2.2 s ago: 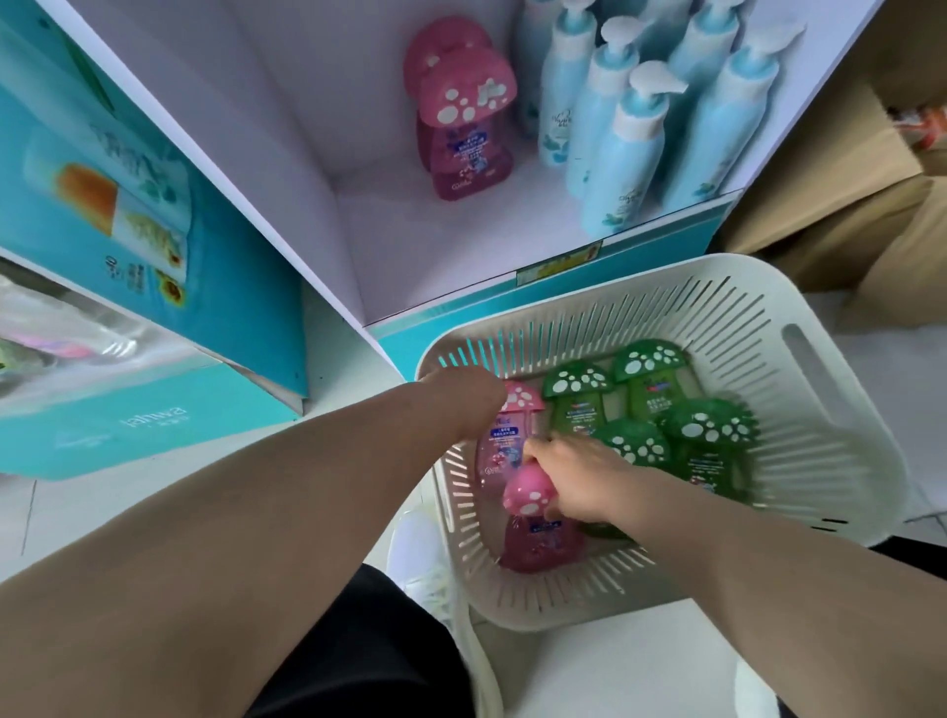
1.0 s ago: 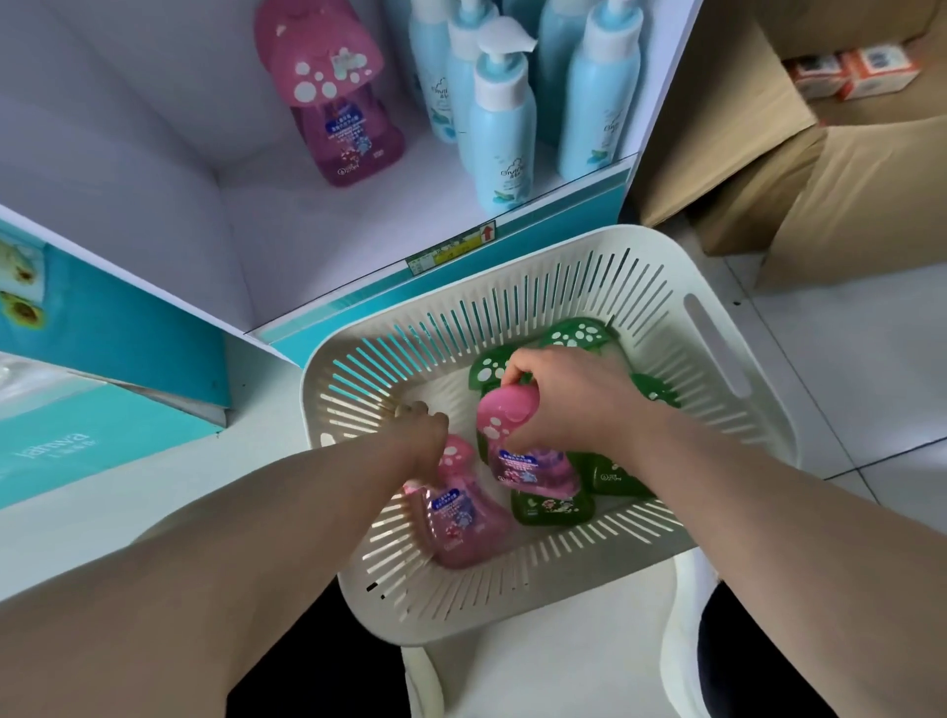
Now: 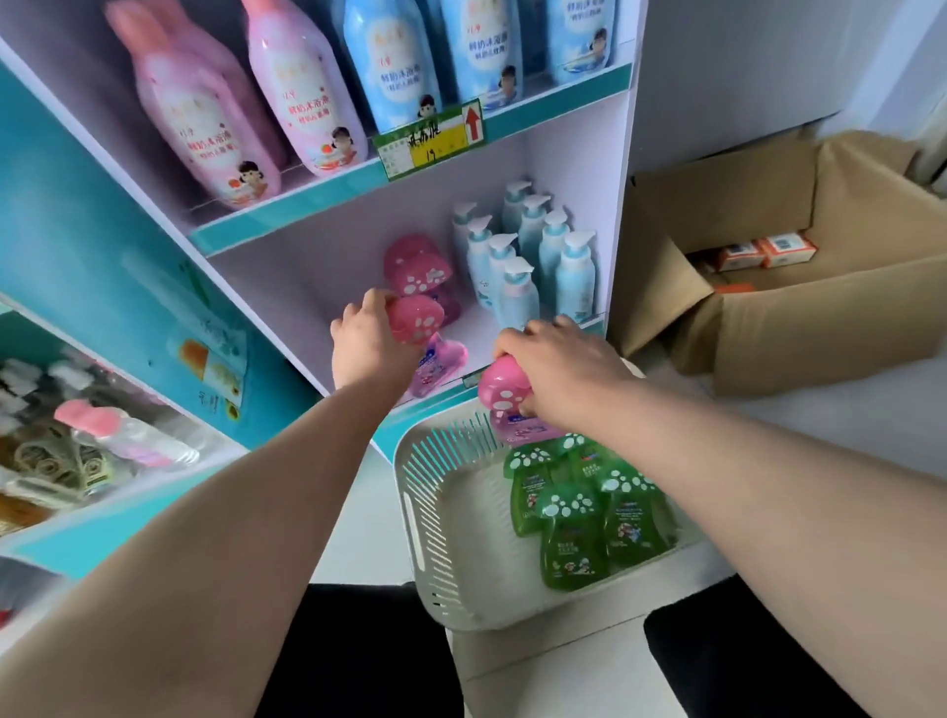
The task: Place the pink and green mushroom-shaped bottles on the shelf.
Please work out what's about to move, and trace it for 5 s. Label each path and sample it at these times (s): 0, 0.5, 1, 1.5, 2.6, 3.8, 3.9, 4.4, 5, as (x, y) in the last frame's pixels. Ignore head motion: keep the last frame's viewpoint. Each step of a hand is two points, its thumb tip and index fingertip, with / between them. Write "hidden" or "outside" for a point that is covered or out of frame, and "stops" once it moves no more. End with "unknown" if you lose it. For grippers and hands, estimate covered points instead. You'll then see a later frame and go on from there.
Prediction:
pink mushroom-shaped bottle: (428, 343) (449, 309) (449, 303) (437, 294) stops
pink mushroom-shaped bottle: (513, 401) (520, 371) (506, 363) (508, 352) (459, 332) stops
green mushroom-shaped bottle: (571, 536) (571, 536) (571, 536) (571, 536) (571, 536) (571, 536) (571, 536) (550, 530) (458, 430)
green mushroom-shaped bottle: (632, 514) (632, 514) (632, 514) (632, 514) (632, 514) (632, 514) (632, 514) (615, 530) (525, 442)
left hand: (428, 336)/(393, 302) (439, 313)/(421, 276) (441, 309)/(429, 269) (496, 319)/(491, 311) (442, 332)/(432, 301) (567, 502)/(569, 466) (565, 508)/(568, 473) (540, 532)/(539, 482) (451, 430)/(458, 372)
right hand: (521, 390)/(498, 345) (529, 361)/(506, 324) (503, 361)/(496, 315) (504, 350)/(503, 299) (527, 391)/(516, 351) (635, 484)/(604, 441) (632, 477)/(614, 453) (615, 498)/(592, 476) (544, 434)/(518, 389)

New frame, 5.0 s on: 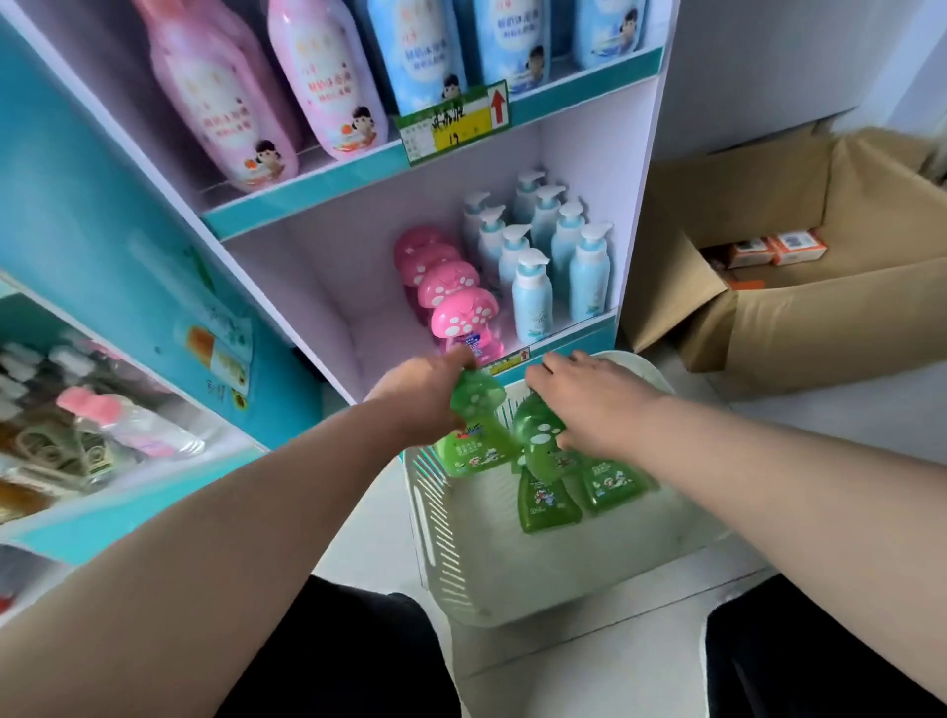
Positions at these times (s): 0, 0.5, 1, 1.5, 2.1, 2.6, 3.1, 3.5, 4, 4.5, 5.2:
green mushroom-shaped bottle: (475, 423) (413, 347) (416, 333) (405, 324) (390, 302) (394, 296) (372, 278) stops
green mushroom-shaped bottle: (542, 437) (487, 408) (491, 385) (486, 384) (483, 382) (487, 385) (493, 385) (470, 396) (421, 360) (400, 355) (395, 325)
left hand: (466, 424)/(473, 365) (375, 334)/(391, 299) (385, 330)/(397, 285) (378, 315)/(392, 283) (364, 291)/(368, 265) (369, 288)/(375, 259) (402, 324)/(418, 298) (456, 387)/(456, 346) (402, 330)/(389, 303) (382, 338)/(370, 310) (375, 316)/(373, 281)
right hand: (561, 429)/(535, 383) (498, 388)/(463, 356) (494, 385)/(474, 342) (488, 384)/(467, 337) (487, 377)/(462, 334) (490, 378)/(465, 334) (493, 383)/(479, 327) (460, 397)/(451, 329) (484, 382)/(488, 334) (473, 389)/(470, 342) (481, 376)/(471, 332)

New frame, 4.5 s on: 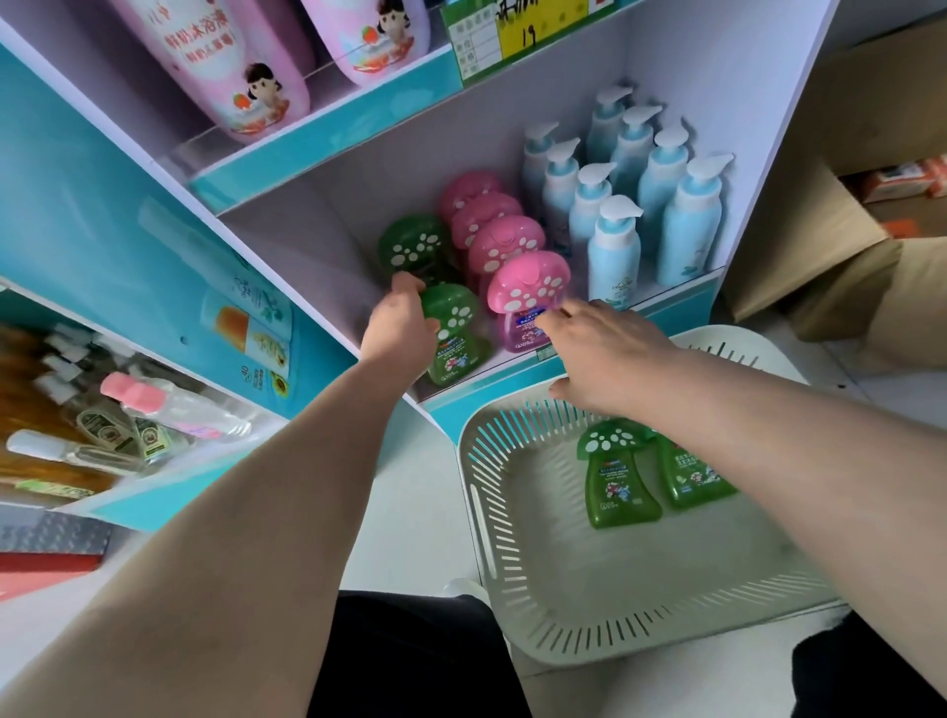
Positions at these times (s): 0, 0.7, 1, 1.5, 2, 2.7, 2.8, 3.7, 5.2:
green mushroom-shaped bottle: (451, 333) (443, 295) (446, 287) (450, 280) (430, 273) stops
green mushroom-shaped bottle: (617, 472) (617, 472) (617, 472) (617, 472) (617, 472) (619, 510) (619, 516) (603, 529) (459, 303)
green mushroom-shaped bottle: (691, 469) (691, 469) (691, 469) (691, 469) (691, 469) (691, 469) (695, 488) (696, 532) (526, 367)
left hand: (431, 318)/(415, 283) (422, 287)/(418, 245) (422, 282)/(431, 236) (424, 294)/(439, 242) (595, 449)/(613, 428) (604, 503)/(622, 468) (597, 481)/(611, 448) (603, 522)/(608, 458) (432, 318)/(427, 266)
right hand: (544, 385)/(539, 324) (553, 368)/(540, 311) (551, 373)/(543, 321) (595, 386)/(578, 336) (746, 459)/(710, 436) (717, 514)/(709, 511) (703, 478)/(692, 473) (710, 542)/(700, 479) (546, 370)/(516, 319)

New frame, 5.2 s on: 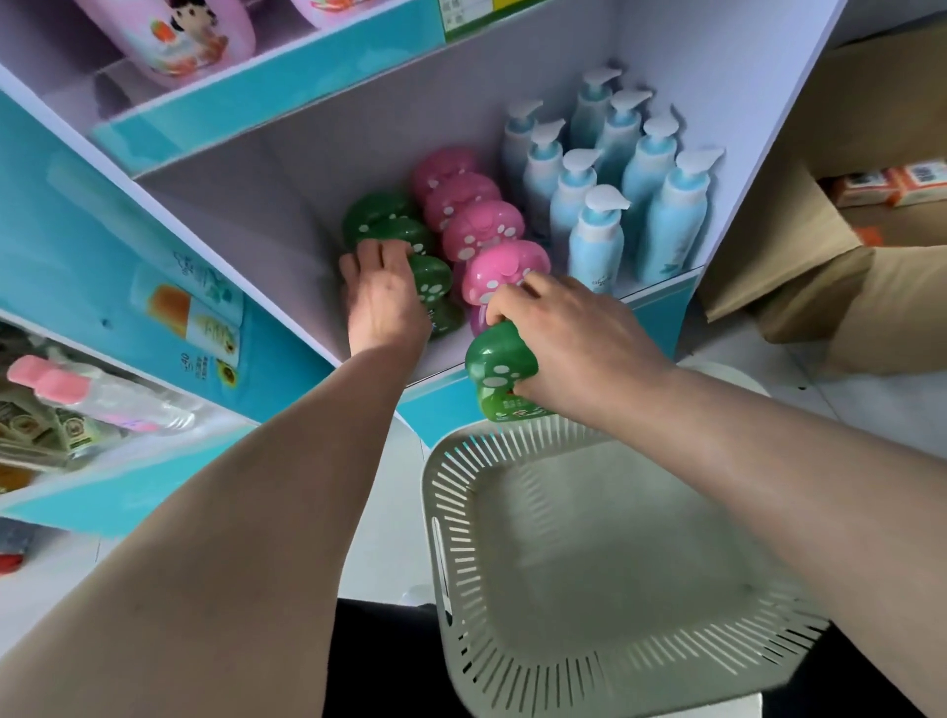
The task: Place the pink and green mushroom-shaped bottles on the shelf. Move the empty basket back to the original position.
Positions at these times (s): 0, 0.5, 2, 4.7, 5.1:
green mushroom-shaped bottle: (431, 293) (416, 269) stops
green mushroom-shaped bottle: (506, 372) (510, 382) (429, 324) (420, 327) (420, 327)
pale slotted plastic basket: (621, 548) (621, 548) (621, 548) (459, 525) (435, 556)
left hand: (401, 308)/(397, 250) (444, 325)/(445, 281) (373, 335)/(380, 291) (334, 557)/(285, 486) (300, 629)/(270, 562)
right hand: (524, 371)/(494, 314) (512, 384)/(503, 300) (517, 402)/(512, 331) (562, 536)/(560, 459) (531, 534)/(544, 472)

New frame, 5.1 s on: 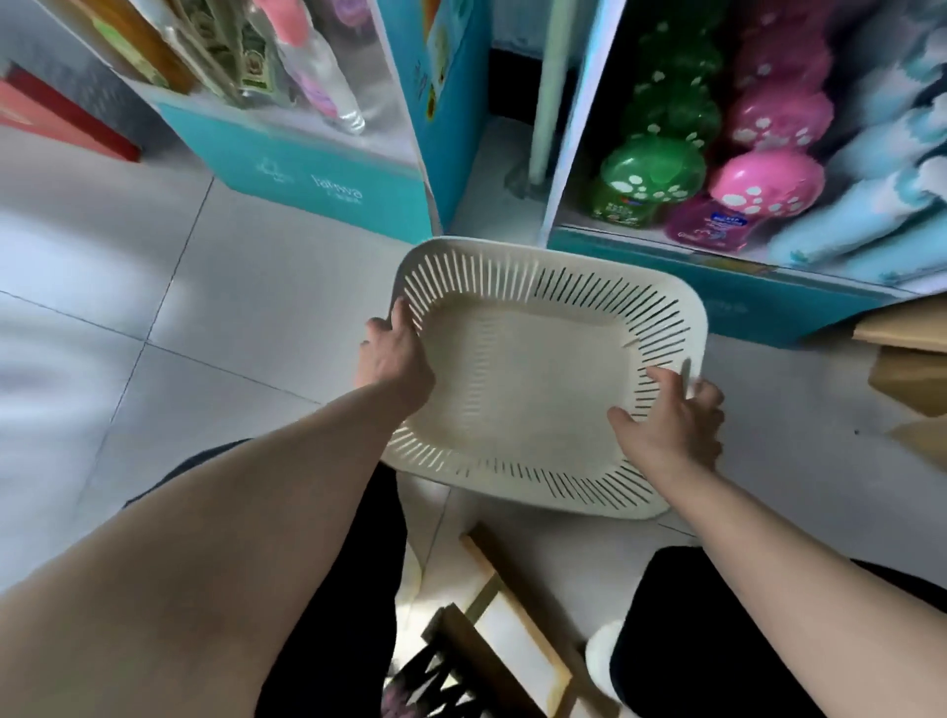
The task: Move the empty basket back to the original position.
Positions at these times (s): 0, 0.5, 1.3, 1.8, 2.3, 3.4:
pale slotted plastic basket: (536, 378) (216, 371) hidden hidden hidden outside
left hand: (412, 364)/(404, 302) outside unknown
right hand: (615, 408)/(652, 372) (396, 356)/(448, 291) unknown

